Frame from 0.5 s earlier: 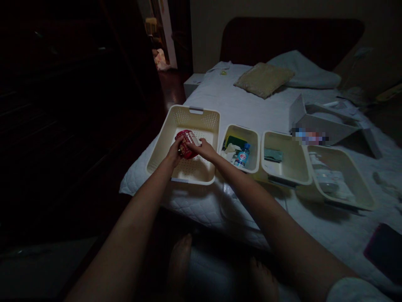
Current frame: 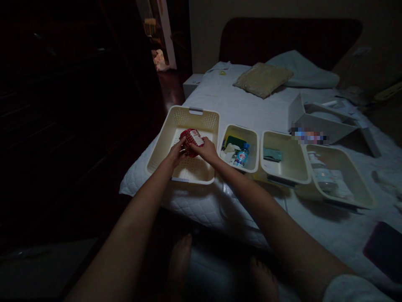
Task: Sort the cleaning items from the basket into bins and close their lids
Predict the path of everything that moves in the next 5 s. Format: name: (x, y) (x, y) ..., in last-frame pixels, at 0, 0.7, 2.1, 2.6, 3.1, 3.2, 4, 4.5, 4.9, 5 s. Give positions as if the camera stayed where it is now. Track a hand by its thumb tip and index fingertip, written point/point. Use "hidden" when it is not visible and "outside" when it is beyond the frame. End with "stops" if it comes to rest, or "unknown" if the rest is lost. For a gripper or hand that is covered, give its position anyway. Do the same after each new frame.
red-lidded jar: (191, 142) (189, 141) (193, 147) (194, 147) (197, 141) (197, 141) (198, 143) (199, 143) (210, 134) (224, 136)
left hand: (186, 138)/(189, 139) (186, 136)/(193, 141) (188, 140)/(194, 139) (189, 138)/(193, 138) (190, 141)/(193, 140) (191, 143)/(194, 141) (193, 144)/(195, 141) (197, 146)/(196, 143) (212, 141)/(206, 132) (225, 144)/(218, 131)
right hand: (190, 144)/(198, 142) (194, 150)/(192, 134) (195, 134)/(195, 137) (195, 135)/(196, 137) (202, 130)/(203, 130) (201, 130)/(201, 130) (200, 133)/(200, 131) (195, 137)/(196, 135) (212, 129)/(217, 119) (227, 129)/(231, 118)

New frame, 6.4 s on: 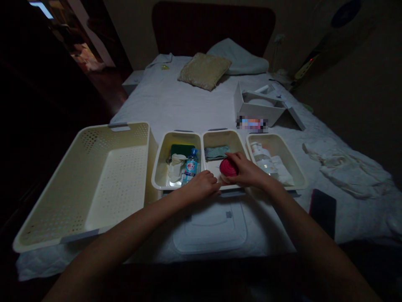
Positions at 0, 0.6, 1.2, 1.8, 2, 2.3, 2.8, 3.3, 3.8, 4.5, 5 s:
large cream perforated basket: (99, 180) (99, 180) (99, 180) (99, 180) (104, 180) (108, 178) (100, 170) (94, 170) (86, 169) stops
small cream plastic bin: (178, 161) (178, 161) (178, 161) (178, 161) (178, 161) (178, 161) (178, 161) (178, 161) (178, 161) (176, 165) (166, 176)
left hand: (221, 192)/(216, 189) (221, 193)/(217, 190) (207, 196)/(214, 189) (96, 208)/(101, 196) (60, 204)/(59, 190) (50, 207)/(43, 196) (37, 190)/(46, 188) (38, 190)/(41, 186) (116, 166)/(120, 162) (153, 175)/(156, 177) (141, 190)/(146, 193)
right hand: (227, 178)/(225, 154) (227, 181)/(227, 168) (224, 180)/(224, 164) (164, 170)/(165, 164) (144, 162)/(147, 155) (138, 164)/(144, 157) (129, 154)/(131, 146) (124, 155)/(127, 147) (182, 152)/(182, 143) (191, 157)/(194, 148) (184, 171)/(187, 161)

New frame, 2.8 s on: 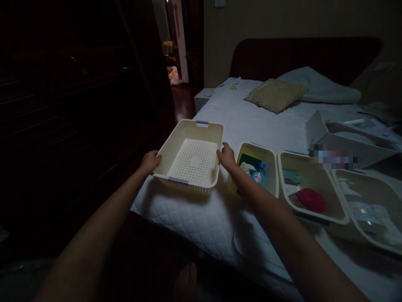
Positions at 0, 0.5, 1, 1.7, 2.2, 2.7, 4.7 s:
small cream plastic bin: (256, 171) (256, 171) (256, 171) (252, 172) (243, 179) (245, 182) (252, 183)
left hand: (161, 156)/(161, 156) (160, 156)/(159, 154) (222, 156)/(221, 154) (232, 173)/(230, 175) (222, 181)/(222, 185) (222, 181)/(226, 191) (238, 231)/(236, 234)
right hand: (219, 150)/(219, 145) (214, 150)/(215, 145) (266, 161)/(264, 154) (273, 169)/(274, 162) (262, 179)/(263, 171) (263, 184)/(262, 180) (321, 257)/(316, 255)

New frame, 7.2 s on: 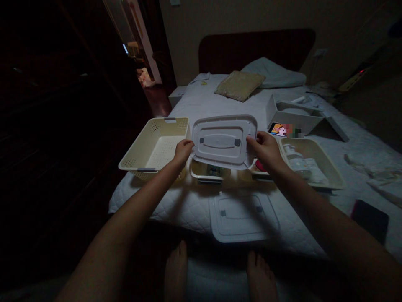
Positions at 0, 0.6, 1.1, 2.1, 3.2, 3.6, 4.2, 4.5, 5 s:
small cream plastic bin: (210, 172) (210, 172) (210, 172) (210, 172) (210, 172) (210, 172) (210, 172) (210, 172) (212, 182)
white lid with gray handle: (223, 141) (213, 143) (207, 145) (215, 151) (211, 155) (210, 156) (209, 157) (210, 157) (213, 156)
left hand: (194, 145)/(194, 143) (193, 130)/(198, 131) (194, 143)/(195, 138) (201, 148)/(200, 148) unknown
right hand: (246, 138)/(247, 139) (224, 162)/(217, 161) (220, 172)/(215, 166) (233, 147)/(236, 143) (225, 149)/(224, 146) (225, 149)/(227, 146) (226, 150)/(225, 158) (226, 150)/(225, 158) (231, 150)/(230, 158)

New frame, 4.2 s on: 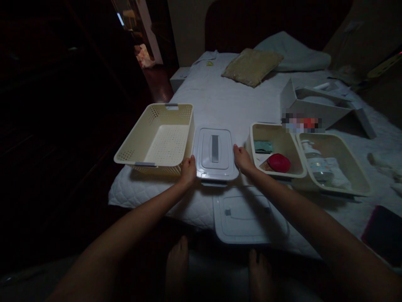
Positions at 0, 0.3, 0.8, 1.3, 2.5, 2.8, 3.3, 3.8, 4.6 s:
small cream plastic bin: (215, 182) (215, 182) (222, 190) (222, 190) hidden hidden hidden hidden hidden
white lid with gray handle: (215, 152) (216, 152) (220, 151) (221, 153) stops
left hand: (192, 156)/(196, 163) (193, 156)/(196, 165) (197, 156)/(198, 166) (199, 156)/(199, 164) (210, 184)/(215, 181) (212, 185)/(215, 181) (214, 188)/(212, 180) (214, 190)/(213, 181) (218, 185)/(213, 182)
right hand: (235, 144)/(233, 153) (235, 144)/(233, 154) (241, 145)/(238, 154) (243, 150)/(238, 152) (232, 184)/(225, 177) (229, 189)/(227, 178) (225, 190)/(230, 181) stops

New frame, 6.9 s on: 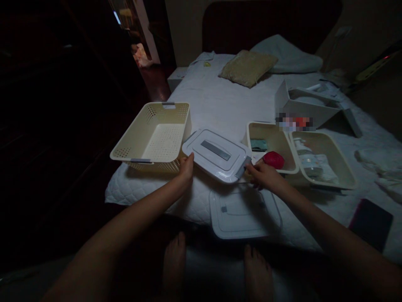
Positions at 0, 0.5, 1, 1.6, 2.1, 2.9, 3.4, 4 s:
small cream plastic bin: (212, 173) (217, 175) (224, 170) (226, 173) (219, 171) (219, 174) (217, 176) (212, 179)
white lid with gray handle: (216, 153) (218, 151) (224, 139) (223, 145) (214, 150) (215, 151) (215, 149) (210, 149)
right hand: (244, 164)/(248, 174) (240, 162)/(240, 166) (256, 145)/(256, 150) (254, 138)/(257, 142) (228, 134)/(228, 134) (234, 155)/(237, 160) (225, 159)/(223, 163) (227, 148)/(230, 148)

